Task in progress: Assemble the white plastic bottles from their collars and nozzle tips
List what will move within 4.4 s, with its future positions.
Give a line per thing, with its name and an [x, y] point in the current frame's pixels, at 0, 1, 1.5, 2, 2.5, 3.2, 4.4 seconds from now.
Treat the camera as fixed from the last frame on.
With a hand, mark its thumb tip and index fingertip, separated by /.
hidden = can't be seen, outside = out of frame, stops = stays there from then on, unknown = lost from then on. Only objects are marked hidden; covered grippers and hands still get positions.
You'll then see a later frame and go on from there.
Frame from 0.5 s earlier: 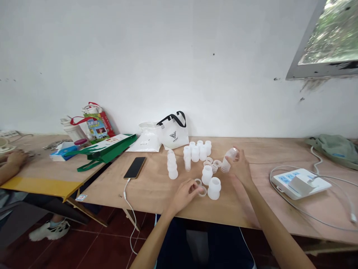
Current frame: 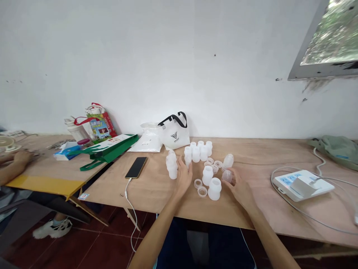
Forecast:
clear nozzle tip: hidden [187, 157] [187, 169] [188, 182] [190, 179] [191, 185] [190, 184]
clear nozzle tip: hidden [187, 158] [188, 169] [189, 180] [191, 177] stops
clear dome cap: [228, 176] [230, 193] [230, 194] [228, 190] stops
right hand: [224, 179]/[226, 171] [229, 194]/[233, 183] [231, 192]/[233, 182] [233, 191]/[232, 184] [200, 207]/[195, 205] [199, 203]/[193, 197] [204, 195]/[199, 188]

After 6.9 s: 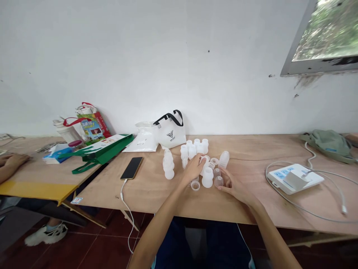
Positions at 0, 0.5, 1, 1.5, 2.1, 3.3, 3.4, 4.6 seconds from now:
left hand: [204, 159]/[206, 158] [204, 162]/[209, 162] [186, 174]/[190, 171] [181, 183]/[186, 185] [183, 181]/[185, 182] [182, 182]/[185, 181] [181, 182]/[185, 180] [185, 177]/[188, 174]
right hand: [219, 185]/[220, 167] [218, 185]/[218, 169] [225, 175]/[222, 170] [223, 180]/[220, 180] [222, 180]/[220, 180] [222, 180]/[220, 180] [222, 180]/[220, 180] [198, 196]/[195, 190]

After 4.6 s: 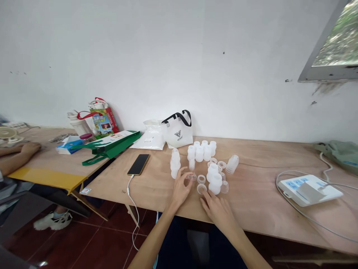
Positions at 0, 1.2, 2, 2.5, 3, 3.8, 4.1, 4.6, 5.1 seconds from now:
clear nozzle tip: [193, 178] [199, 185] [198, 188] [198, 191] [199, 188] [202, 190] [201, 191] [202, 193] [199, 193]
left hand: [192, 178]/[195, 175] [201, 184]/[198, 185] [198, 186]/[196, 188] [200, 187]/[196, 185] [199, 183]/[198, 189] [202, 187]/[200, 195] [199, 187]/[198, 195] [205, 191]/[197, 196] [200, 191]/[195, 195]
right hand: [204, 199]/[201, 192] [202, 194]/[202, 190] [201, 195]/[200, 186] [201, 196]/[198, 186] [200, 195]/[199, 183] [202, 189]/[203, 189] [201, 191]/[203, 191] [202, 191]/[205, 193] [200, 194]/[200, 193]

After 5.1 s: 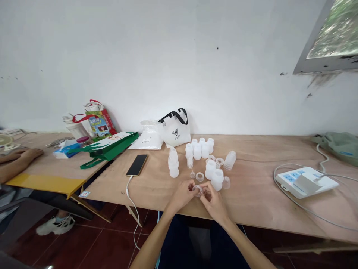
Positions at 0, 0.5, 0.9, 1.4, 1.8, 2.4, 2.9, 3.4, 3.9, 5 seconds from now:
white plastic bottle: [218, 179] [218, 179] [218, 179] [218, 179] [218, 179] [218, 179] [216, 180] [221, 181] [210, 187] [210, 186]
white plastic collar ring: [197, 191] [199, 190] [199, 188] [199, 185] [198, 183] [193, 180] [193, 177] [193, 172] [198, 177] [199, 175]
clear nozzle tip: [197, 191] [199, 190] [199, 188] [199, 184] [198, 182] [193, 179] [193, 176] [192, 171] [194, 174] [195, 171]
left hand: [199, 189]/[193, 193] [196, 189]/[192, 192] [199, 186]/[194, 194] [199, 181]/[196, 189] [195, 176]/[196, 186] [193, 172]/[193, 181] [190, 170]/[195, 169] [193, 173]/[194, 165] [200, 177]/[199, 174] [194, 179]/[191, 163]
right hand: [199, 191]/[199, 191] [199, 192]/[200, 193] [200, 189]/[200, 189] [202, 187]/[201, 182] [202, 189]/[203, 187] [199, 191]/[197, 186] [216, 181]/[221, 173] [217, 184]/[222, 176] [210, 187]/[210, 180] [209, 186]/[207, 186]

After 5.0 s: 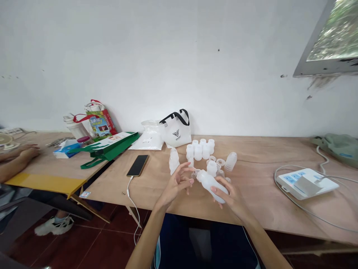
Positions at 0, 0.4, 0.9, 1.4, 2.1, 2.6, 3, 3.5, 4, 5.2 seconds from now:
white plastic bottle: [213, 187] [215, 186] [212, 190] [213, 192] [219, 193] [227, 189] [215, 191] [221, 186] [214, 187] [181, 180]
white plastic collar ring: [201, 176] [202, 176] [199, 183] [200, 185] [209, 181] [217, 184] [205, 187] [210, 182] [203, 181] [178, 171]
clear nozzle tip: [196, 172] [198, 172] [194, 180] [195, 182] [204, 177] [213, 182] [200, 184] [205, 180] [198, 178] hidden
clear dome cap: [227, 181] [227, 181] [227, 181] [227, 181] [227, 181] [208, 185] [196, 187] [198, 178] [198, 178] [176, 166]
left hand: [195, 180]/[192, 163] [198, 180]/[193, 168] [201, 186]/[198, 174] [202, 191]/[199, 175] [203, 184]/[200, 172] [205, 190]/[205, 182] [202, 189]/[203, 181] [198, 177]/[195, 172] [201, 182]/[199, 174] [182, 173]/[175, 164]
right hand: [210, 186]/[209, 187] [211, 187]/[210, 186] [207, 193]/[206, 189] [208, 194]/[206, 189] [213, 196]/[212, 186] [223, 195]/[220, 184] [212, 199]/[209, 185] [216, 192]/[215, 179] [211, 191]/[209, 179] [216, 184]/[211, 181]

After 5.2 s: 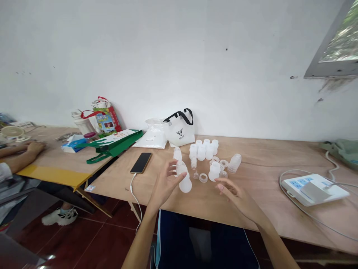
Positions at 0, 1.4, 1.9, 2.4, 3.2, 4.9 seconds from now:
white plastic bottle: [184, 179] [168, 160] [170, 157] [172, 152] stops
white plastic collar ring: [181, 170] [166, 156] [169, 153] [171, 150] [171, 150] hidden
clear dome cap: [180, 165] [166, 153] [168, 150] [171, 147] stops
capped white plastic bottle: [178, 166] [178, 166] [178, 166] [177, 164] [176, 161] [175, 159]
left hand: [185, 172]/[178, 163] [168, 167]/[164, 166] [170, 169]/[170, 166] unknown
right hand: [219, 185]/[214, 182] [223, 190]/[221, 193] stops

